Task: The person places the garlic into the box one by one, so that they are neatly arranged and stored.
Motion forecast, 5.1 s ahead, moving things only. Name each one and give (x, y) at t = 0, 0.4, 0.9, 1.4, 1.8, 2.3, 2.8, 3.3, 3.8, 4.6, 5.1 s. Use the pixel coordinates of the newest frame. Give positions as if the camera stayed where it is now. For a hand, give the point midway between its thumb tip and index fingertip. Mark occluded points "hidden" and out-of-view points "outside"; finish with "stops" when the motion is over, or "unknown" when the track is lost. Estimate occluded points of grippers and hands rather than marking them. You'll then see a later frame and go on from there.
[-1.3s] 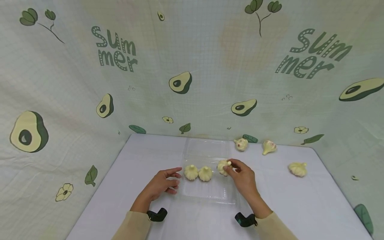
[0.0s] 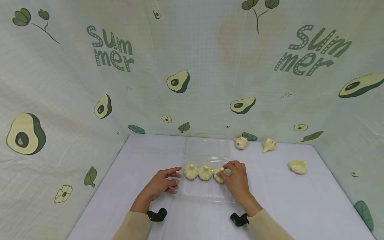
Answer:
white garlic bulb: (241, 143) (241, 143) (241, 143) (241, 143) (241, 143) (241, 143) (241, 143) (240, 143) (242, 144) (248, 149) (247, 151)
right hand: (222, 175) (222, 174) (222, 173) (227, 164) (235, 160) (248, 148) (245, 142) (243, 141) (245, 144) (252, 147) (249, 150)

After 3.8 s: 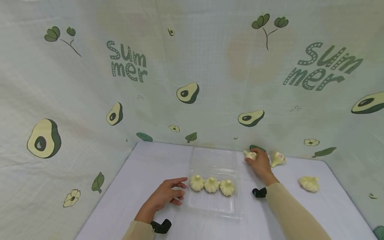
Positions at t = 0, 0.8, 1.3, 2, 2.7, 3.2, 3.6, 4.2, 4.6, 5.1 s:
white garlic bulb: (250, 156) (256, 161) (255, 163) (252, 168) (250, 172) (245, 172) (236, 175) (218, 182) (207, 188) (200, 193)
right hand: (252, 156) (260, 160) (257, 162) (256, 165) (254, 168) (249, 168) (240, 172) (221, 180) (209, 186) (201, 190)

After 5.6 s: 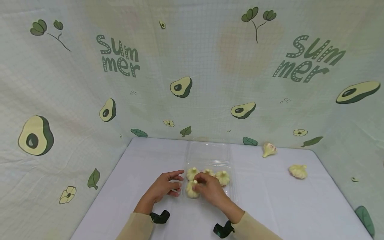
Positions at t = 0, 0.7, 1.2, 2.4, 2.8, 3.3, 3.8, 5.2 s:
white garlic bulb: (298, 171) (298, 171) (298, 171) (298, 171) (298, 171) (298, 171) (298, 170) (287, 166)
right hand: (193, 188) (193, 191) (192, 189) (233, 159) (261, 152) (299, 154) (309, 166) (291, 165)

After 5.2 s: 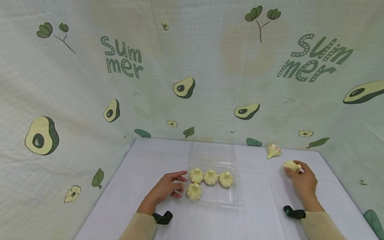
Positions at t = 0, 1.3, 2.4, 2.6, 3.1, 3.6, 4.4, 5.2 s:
white garlic bulb: (292, 167) (259, 162) (237, 170) (232, 172) (220, 180) (216, 185) (210, 191) (209, 194)
right hand: (296, 166) (264, 158) (240, 168) (235, 170) (223, 177) (217, 182) (211, 190) (210, 194)

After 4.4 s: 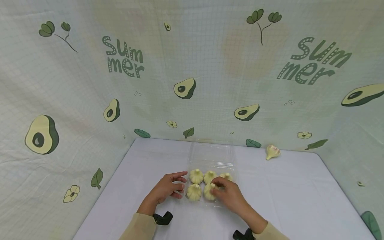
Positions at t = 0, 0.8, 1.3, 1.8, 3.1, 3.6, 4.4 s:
right hand: (211, 191) (210, 194) (210, 194) (211, 195) (228, 168) (254, 151) (276, 145)

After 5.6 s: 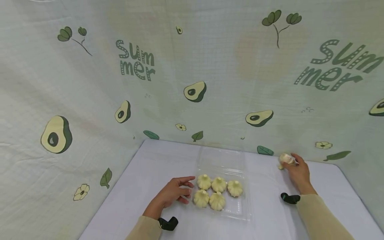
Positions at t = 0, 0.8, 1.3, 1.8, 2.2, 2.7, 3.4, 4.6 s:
purple-tinged garlic bulb: (286, 160) (285, 160) (284, 160) (280, 160) (280, 161) (278, 164) (276, 167) (274, 173)
right hand: (294, 159) (291, 161) (290, 161) (284, 161) (284, 161) (281, 162) (278, 167) (276, 171)

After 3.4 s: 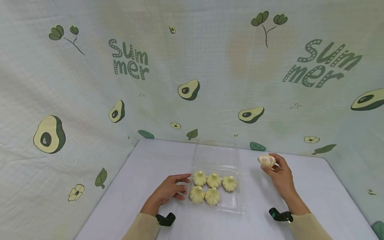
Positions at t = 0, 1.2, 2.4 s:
purple-tinged garlic bulb: (267, 161) (265, 167) (260, 170)
right hand: (270, 162) (267, 165) (265, 169)

